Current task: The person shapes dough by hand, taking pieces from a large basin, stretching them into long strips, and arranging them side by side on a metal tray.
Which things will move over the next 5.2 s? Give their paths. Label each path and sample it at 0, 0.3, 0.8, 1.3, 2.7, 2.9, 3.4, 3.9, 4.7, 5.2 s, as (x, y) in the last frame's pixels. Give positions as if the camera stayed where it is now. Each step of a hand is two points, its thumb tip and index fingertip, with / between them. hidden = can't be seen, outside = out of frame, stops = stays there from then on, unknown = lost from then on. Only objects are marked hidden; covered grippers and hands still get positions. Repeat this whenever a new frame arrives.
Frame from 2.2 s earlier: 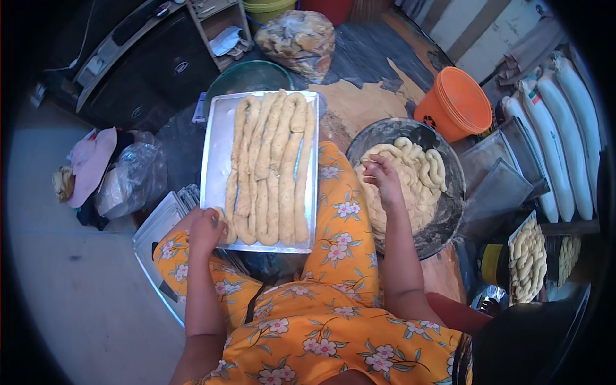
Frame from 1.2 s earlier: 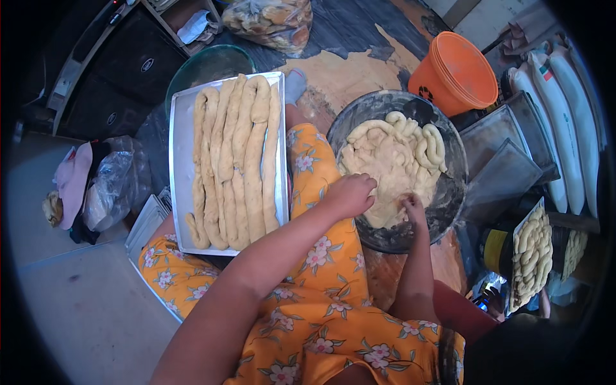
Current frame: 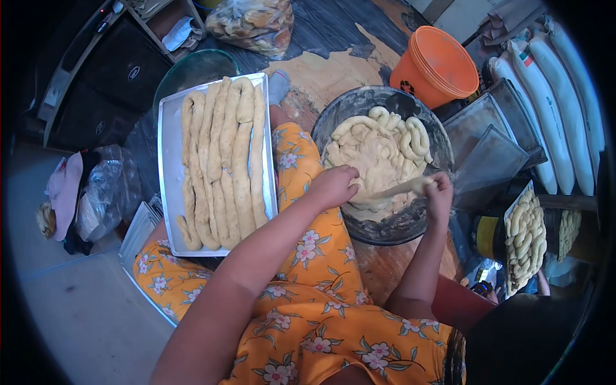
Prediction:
long dough strip: (393, 191) (385, 195) (372, 199) (370, 192) (396, 135) (368, 116) (362, 165) (358, 147) (467, 155) (365, 189)
left hand: (358, 186)/(356, 177) (363, 187)/(361, 176) (360, 186)/(358, 176) (361, 186)/(358, 176) (383, 121)/(384, 108) (358, 104)/(361, 95) (354, 145)/(361, 135) (352, 135)/(360, 121) (389, 201)/(416, 186) (352, 227)/(365, 214)
right hand: (423, 185)/(426, 179) (391, 204)/(405, 188) (363, 214)/(370, 213) (364, 202)/(360, 191) (364, 163)/(368, 144) (352, 160)/(352, 144) (397, 183)/(393, 176) (386, 195)/(394, 188) (500, 132)/(485, 109) (380, 198)/(387, 183)

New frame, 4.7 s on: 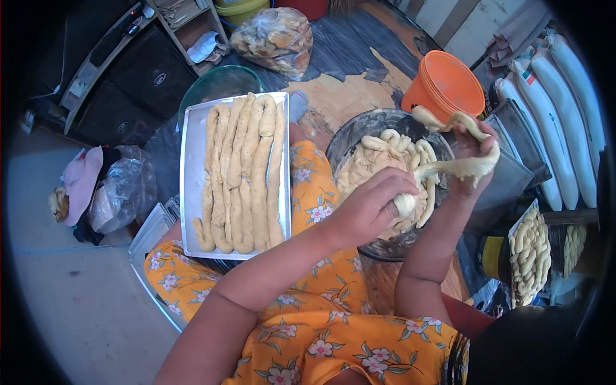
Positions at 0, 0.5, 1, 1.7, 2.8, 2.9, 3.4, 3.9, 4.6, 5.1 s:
long dough strip: (462, 167) (372, 206) (371, 214) (367, 209) (369, 210) (370, 208) (383, 205) (383, 203) (381, 192) (380, 194)
left hand: (391, 208)/(415, 194) (358, 240)/(372, 228) (363, 231)/(370, 223) (348, 209)/(356, 203) (347, 208)/(356, 200) (346, 208)/(355, 201) (346, 209)/(355, 201) stops
right hand: (493, 144)/(480, 124) (387, 216)/(394, 202) (374, 225)/(374, 226) (368, 202)/(365, 198) (379, 213)/(367, 207) (376, 212)/(366, 208) (406, 196)/(407, 193) (382, 198)/(385, 195) (386, 186)/(395, 180) (380, 196)/(387, 185)

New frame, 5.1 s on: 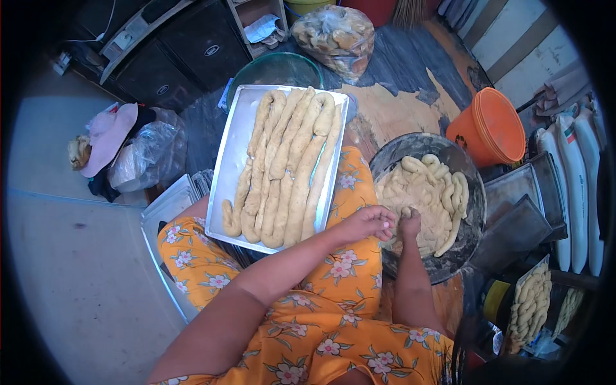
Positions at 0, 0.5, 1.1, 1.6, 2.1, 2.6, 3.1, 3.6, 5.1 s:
long dough strip: (404, 214) (398, 209) (270, 193) (229, 162) (180, 118) (224, 144) (221, 151) (233, 166) (237, 146)
left hand: (383, 224)/(392, 219) (412, 218)/(409, 200) (149, 159)/(166, 135) (178, 178)/(210, 101) (149, 35)/(155, 29) (226, 109)/(225, 85) (223, 212)/(215, 199) (228, 218)/(226, 202) (236, 181)/(226, 165)
right hand: (404, 215)/(413, 206) (397, 224)/(411, 197) (404, 198)/(397, 198) (302, 204)/(307, 187) (222, 193)/(228, 169) (247, 110)/(247, 94) (242, 117)/(235, 103) (241, 167)/(230, 154) (393, 233)/(408, 224)

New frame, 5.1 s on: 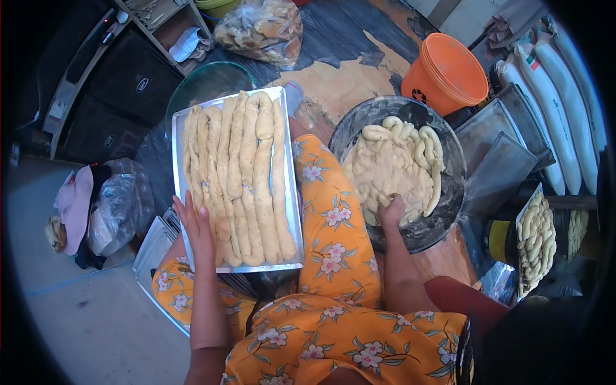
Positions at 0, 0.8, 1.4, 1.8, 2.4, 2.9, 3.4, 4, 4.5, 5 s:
long dough strip: (383, 198) (385, 200) (394, 217) (405, 210) (395, 204) (417, 199) (388, 190) (409, 201) (418, 173) (409, 188)
left hand: (208, 206)/(194, 191) (357, 216)/(358, 196) stops
right hand: (385, 208)/(397, 195) (381, 206)/(380, 196) (401, 238)/(400, 232) (410, 203)/(410, 194) (386, 210)/(399, 210) (424, 202)/(425, 186) (388, 205)/(397, 201) (428, 191)/(415, 193) (444, 146)/(431, 142) (409, 186)/(422, 184)

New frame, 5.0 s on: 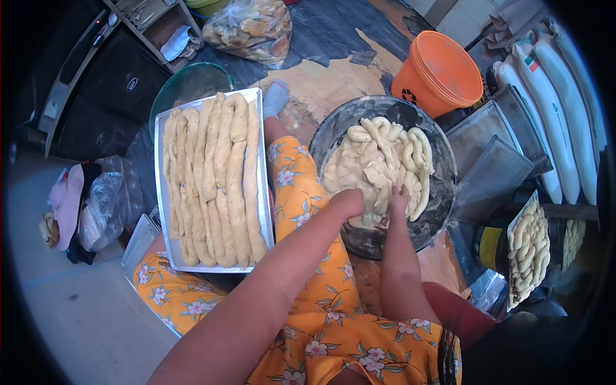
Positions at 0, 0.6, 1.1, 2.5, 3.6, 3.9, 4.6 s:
long dough strip: (383, 188) (364, 189) (380, 199) (400, 172) (358, 213) (373, 212) (379, 199)
left hand: (357, 208)/(356, 203) (356, 206)/(351, 201) (373, 209)/(375, 199) (379, 169)/(382, 151) (360, 228)/(362, 217) (362, 210)/(362, 195) (364, 191)/(361, 187)
right hand: (384, 185)/(398, 183) (365, 203)/(372, 204) (390, 201)/(393, 209) (437, 195)/(441, 184) (362, 202)/(362, 190) (371, 209)/(369, 201) (408, 185)/(402, 199)

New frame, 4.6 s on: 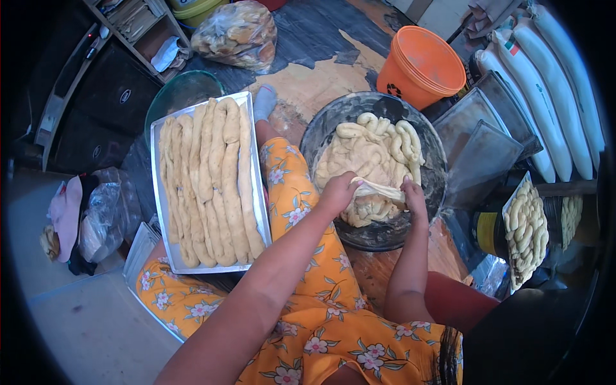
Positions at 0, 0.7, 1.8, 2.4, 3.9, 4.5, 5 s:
long dough strip: (377, 191) (337, 179) (376, 206) (324, 171) (342, 169) (364, 191) (175, 212)
left hand: (361, 182)/(358, 179) (333, 160)/(334, 161) (369, 219)/(362, 216) (317, 154)/(326, 138) (329, 159)/(327, 152) (365, 197)/(363, 173) (112, 269)/(107, 253)
right hand: (405, 176)/(400, 190) (331, 198)/(340, 182) (391, 210)/(393, 197) (328, 202)/(332, 185) (330, 183)/(329, 174) (372, 189)/(363, 183) (280, 209)/(275, 196)

